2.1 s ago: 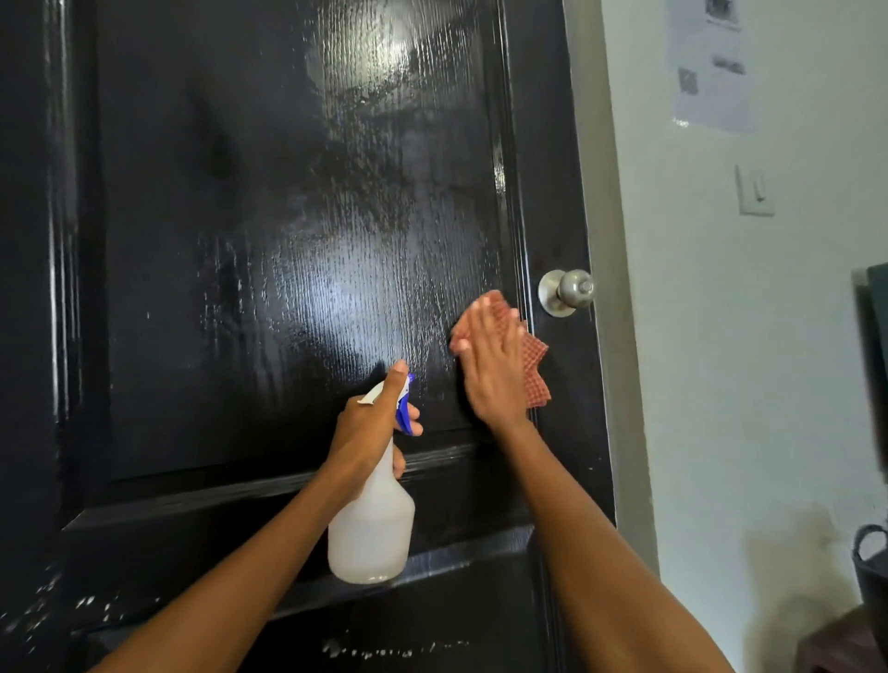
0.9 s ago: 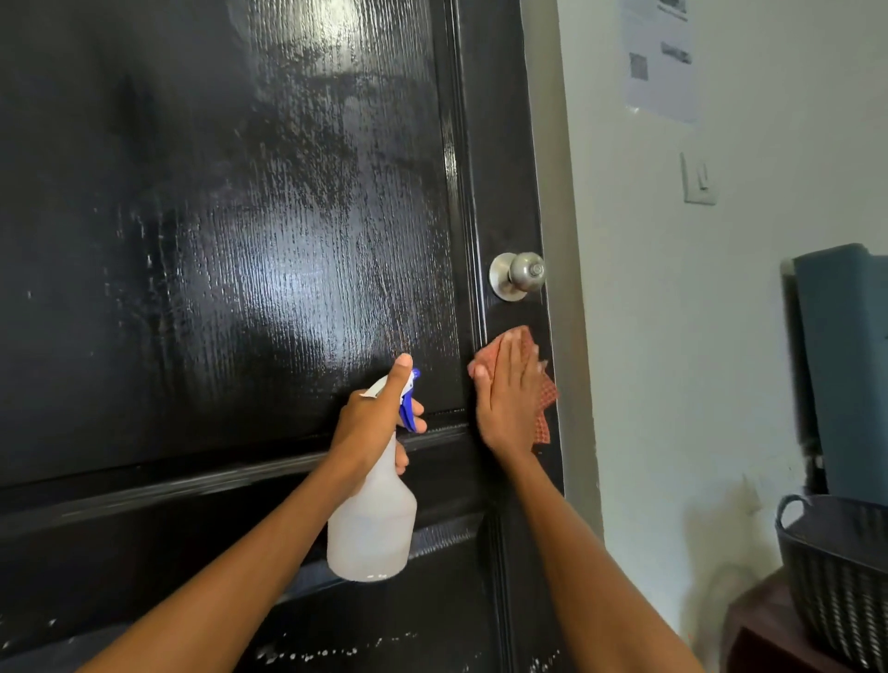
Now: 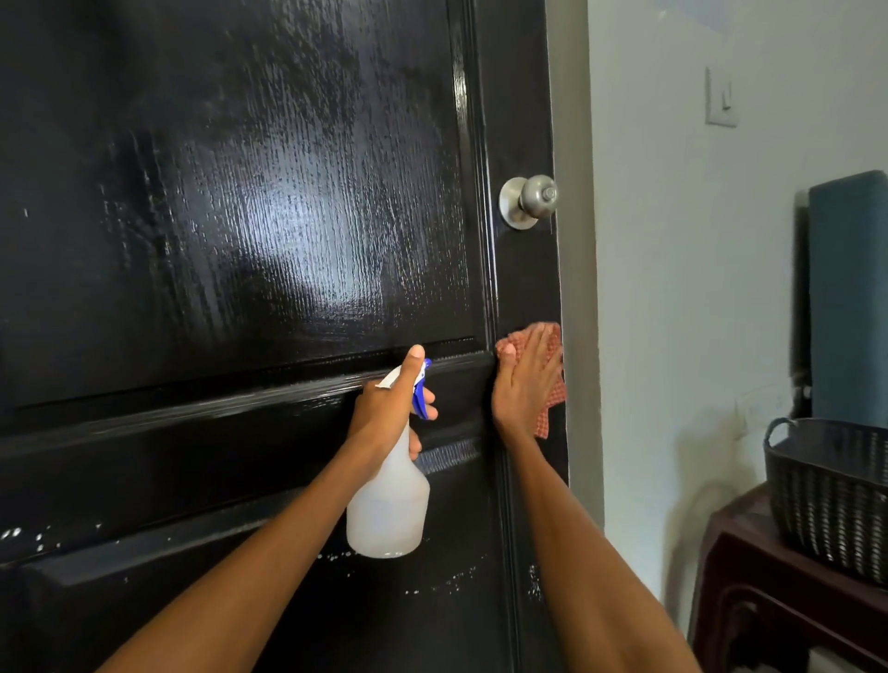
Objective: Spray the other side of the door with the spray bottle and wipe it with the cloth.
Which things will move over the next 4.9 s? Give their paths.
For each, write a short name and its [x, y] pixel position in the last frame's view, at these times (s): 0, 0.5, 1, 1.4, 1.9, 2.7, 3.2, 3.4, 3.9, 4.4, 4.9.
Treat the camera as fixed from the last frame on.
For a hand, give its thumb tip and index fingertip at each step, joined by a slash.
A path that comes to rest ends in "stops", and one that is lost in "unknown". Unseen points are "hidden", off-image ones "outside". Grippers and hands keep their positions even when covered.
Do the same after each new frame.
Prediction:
white spray bottle with blue trigger: [391, 476] [341, 567] [327, 592] [272, 622] outside outside outside outside outside outside outside
red checkered cloth: [534, 375] [456, 416] [538, 446] [388, 445] [446, 460] [256, 504] [334, 455] [416, 442] outside outside outside
left hand: [419, 349]/[432, 404] [362, 421]/[385, 475] [348, 444]/[373, 493] [275, 466]/[305, 506] [171, 500]/[206, 552] [70, 543]/[128, 584] [21, 569]/[93, 607] outside/[75, 607] outside outside outside
right hand: [516, 357]/[543, 342] [427, 399]/[457, 371] [526, 418]/[556, 416] [352, 453]/[372, 404] [415, 435]/[455, 419] [197, 519]/[231, 457] [299, 461]/[321, 412] [375, 417]/[418, 399] outside outside outside

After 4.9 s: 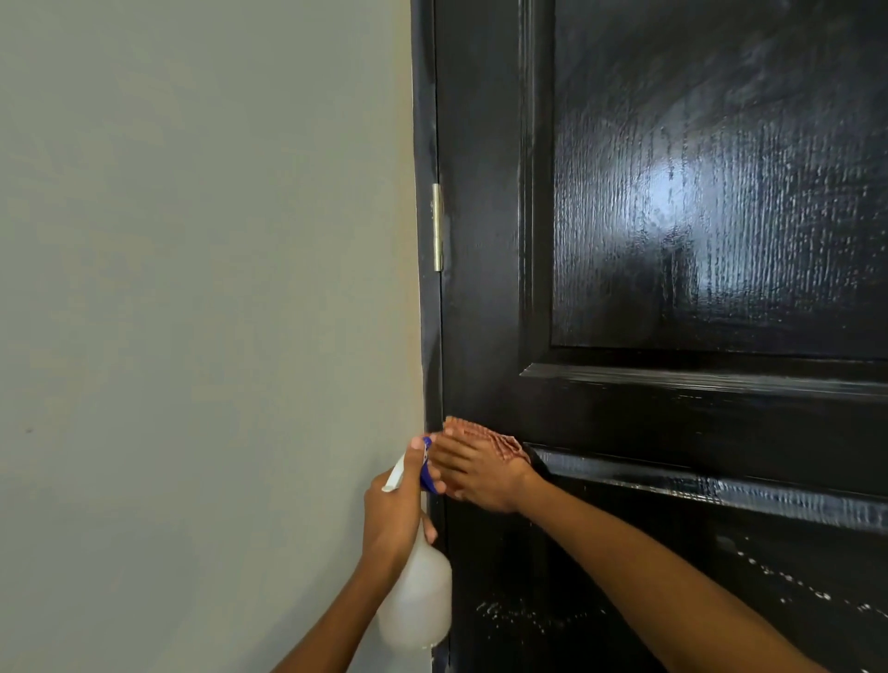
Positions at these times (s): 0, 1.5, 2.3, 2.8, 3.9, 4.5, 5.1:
white spray bottle with blue trigger: [416, 563] [439, 627] [461, 612] [492, 642] [555, 645] [498, 637] outside
red checkered cloth: [480, 448] [488, 436] [525, 451] [706, 515] [846, 561] [574, 492] outside
left hand: [411, 443]/[432, 470] [428, 512]/[448, 542] [455, 494]/[476, 525] [493, 520]/[509, 544] [552, 517]/[573, 554] [500, 513]/[522, 545] [646, 550]/[667, 592]
right hand: [454, 482]/[427, 452] [459, 462]/[450, 418] [501, 472]/[487, 428] [661, 512]/[687, 468] [773, 502]/[835, 499] [546, 508]/[542, 456] [887, 555]/outside

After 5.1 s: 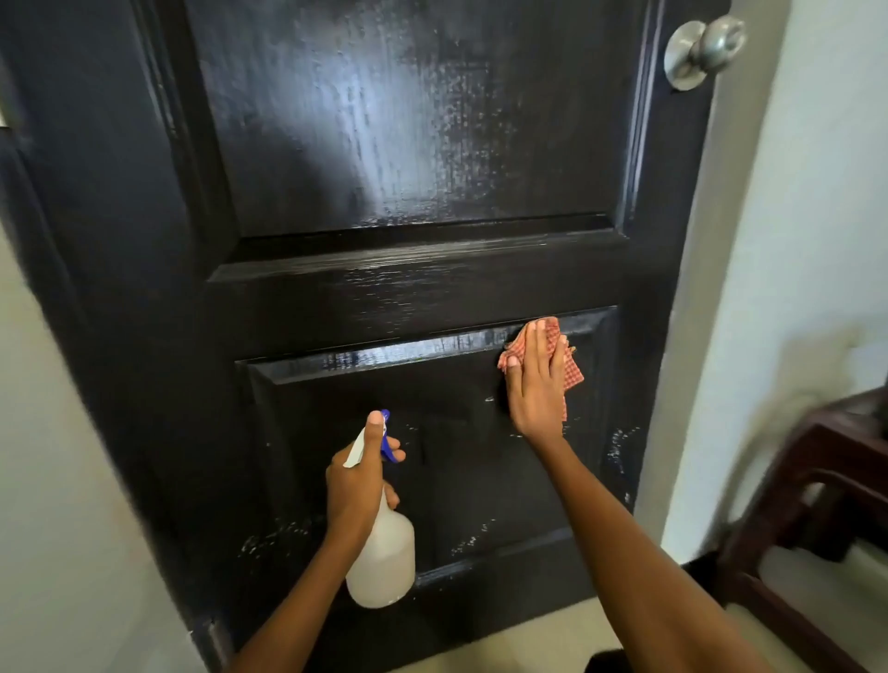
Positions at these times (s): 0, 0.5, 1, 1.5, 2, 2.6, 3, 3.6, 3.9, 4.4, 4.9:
white spray bottle with blue trigger: [382, 527] [503, 490] [538, 506] [548, 499] [530, 497] [505, 468] [476, 472] [450, 508] [439, 528] [468, 549] [388, 565]
red checkered cloth: [542, 364] [609, 351] [637, 424] [632, 415] [623, 393] [586, 414] [515, 399] [568, 411] [478, 446] [579, 468] [443, 428]
left hand: [379, 417]/[401, 444] [505, 391]/[520, 423] [542, 415]/[552, 444] [546, 414]/[557, 441] [523, 409]/[535, 433] [497, 380]/[511, 420] [452, 397]/[472, 419] [428, 425]/[448, 445] [415, 449]/[434, 469] [451, 466]/[466, 487] [356, 486]/[375, 491]
right hand: [520, 358]/[540, 327] [596, 344]/[620, 324] [636, 393]/[657, 397] [624, 397]/[649, 394] [616, 372]/[637, 363] [572, 401]/[592, 381] [479, 410]/[487, 374] [543, 386]/[571, 376] [443, 471]/[447, 431] [568, 448]/[588, 452] [401, 430]/[432, 395]

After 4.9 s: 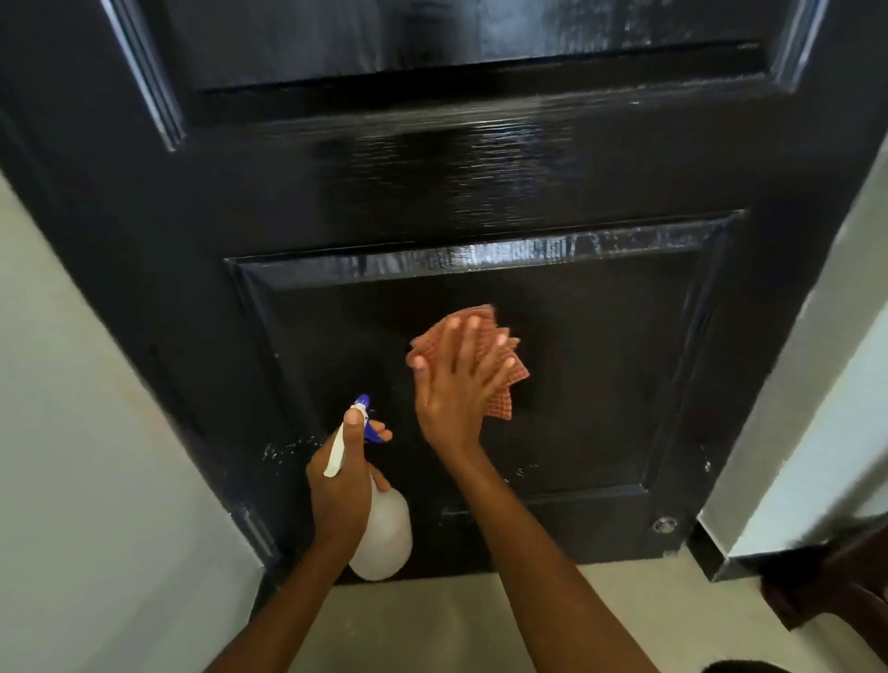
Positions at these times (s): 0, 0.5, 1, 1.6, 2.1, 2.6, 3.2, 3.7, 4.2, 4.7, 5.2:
white spray bottle with blue trigger: [380, 505] [343, 522] [349, 550] [278, 541] [278, 584] [259, 583] [234, 560] [208, 588] [198, 599] [213, 587] [199, 602]
red checkered cloth: [470, 359] [483, 388] [540, 422] [394, 334] [363, 441] [345, 386] [354, 406] [349, 460] [308, 494] [258, 371] [307, 472]
left hand: [348, 415]/[379, 421] [314, 435]/[347, 445] [327, 461]/[358, 472] [237, 454]/[273, 460] [238, 494]/[279, 502] [220, 491]/[258, 505] [206, 474]/[243, 493] [180, 490]/[220, 507] [168, 502]/[207, 520] [163, 518]/[200, 517] [155, 515]/[202, 522]
right hand: [419, 356]/[461, 319] [455, 406]/[464, 362] [519, 399]/[561, 409] [348, 355]/[351, 307] [363, 459]/[319, 434] [315, 416]/[295, 374] [329, 437]/[314, 392] [348, 495]/[304, 470] [306, 527]/[259, 508] [225, 412]/[221, 359] [289, 500]/[273, 459]

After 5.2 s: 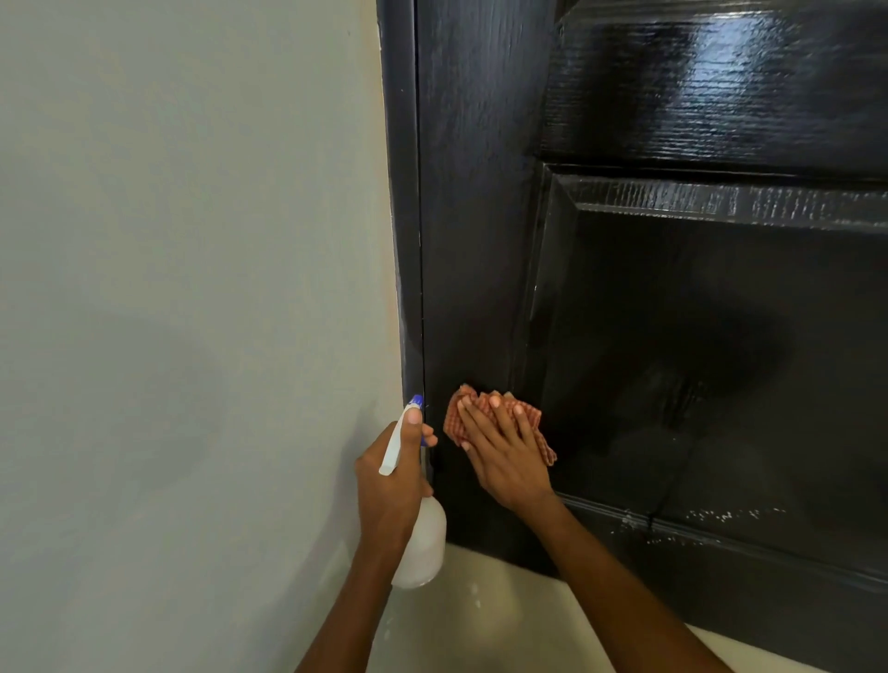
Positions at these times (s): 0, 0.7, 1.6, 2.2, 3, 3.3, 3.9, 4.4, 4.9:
white spray bottle with blue trigger: [423, 511] [431, 475] [438, 456] [475, 455] [476, 470] [468, 482] [462, 493] [437, 543] [436, 566]
red checkered cloth: [497, 425] [493, 352] [500, 295] [663, 270] [563, 429] [562, 450] [564, 438] [497, 423] [475, 507]
left hand: [410, 410]/[424, 434] [407, 379]/[430, 392] [414, 364]/[433, 374] [465, 372]/[473, 382] [474, 376]/[481, 396] [484, 392]/[493, 402] [449, 394]/[467, 419] [412, 439]/[435, 465] [410, 469]/[430, 491]
right hand: [470, 445]/[469, 399] [460, 365]/[471, 312] [467, 315]/[474, 256] [606, 295]/[629, 240] [552, 464]/[520, 420] [558, 477]/[525, 433] [559, 479]/[523, 435] [490, 450]/[458, 408] [473, 534]/[437, 505]

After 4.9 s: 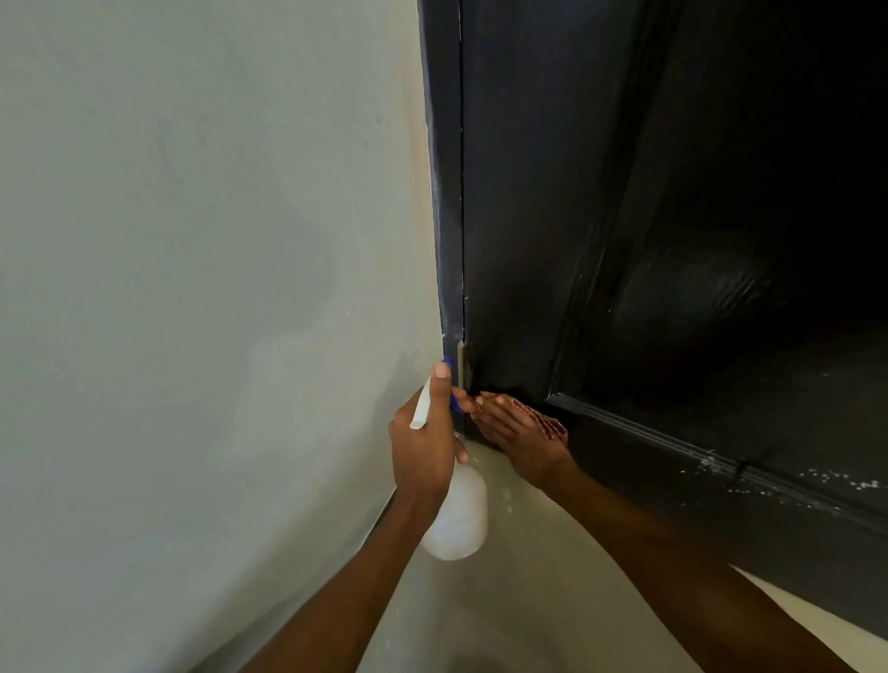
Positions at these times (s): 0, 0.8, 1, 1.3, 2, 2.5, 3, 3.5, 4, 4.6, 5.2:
white spray bottle with blue trigger: [454, 483] [452, 478] [445, 482] [453, 482] [491, 487] [597, 492] [646, 494] [578, 519] [622, 562] [623, 566] [539, 528]
red checkered cloth: [518, 419] [558, 457] [511, 427] [521, 400] [667, 403] outside outside [689, 448] outside [848, 544] [616, 450]
left hand: [432, 372]/[459, 399] [425, 361]/[460, 397] [419, 362]/[452, 394] [429, 361]/[460, 398] [498, 371]/[516, 398] [608, 382]/[621, 407] [654, 395]/[672, 413] [591, 426]/[601, 448] [668, 459]/[663, 488] [700, 466]/[669, 513] [579, 430]/[572, 458]
right hand: [511, 445]/[474, 411] [549, 482]/[510, 447] [501, 442]/[470, 413] [504, 420]/[472, 386] [632, 425]/[667, 379] outside outside [665, 437]/[715, 434] outside [827, 518]/outside [584, 450]/[631, 429]

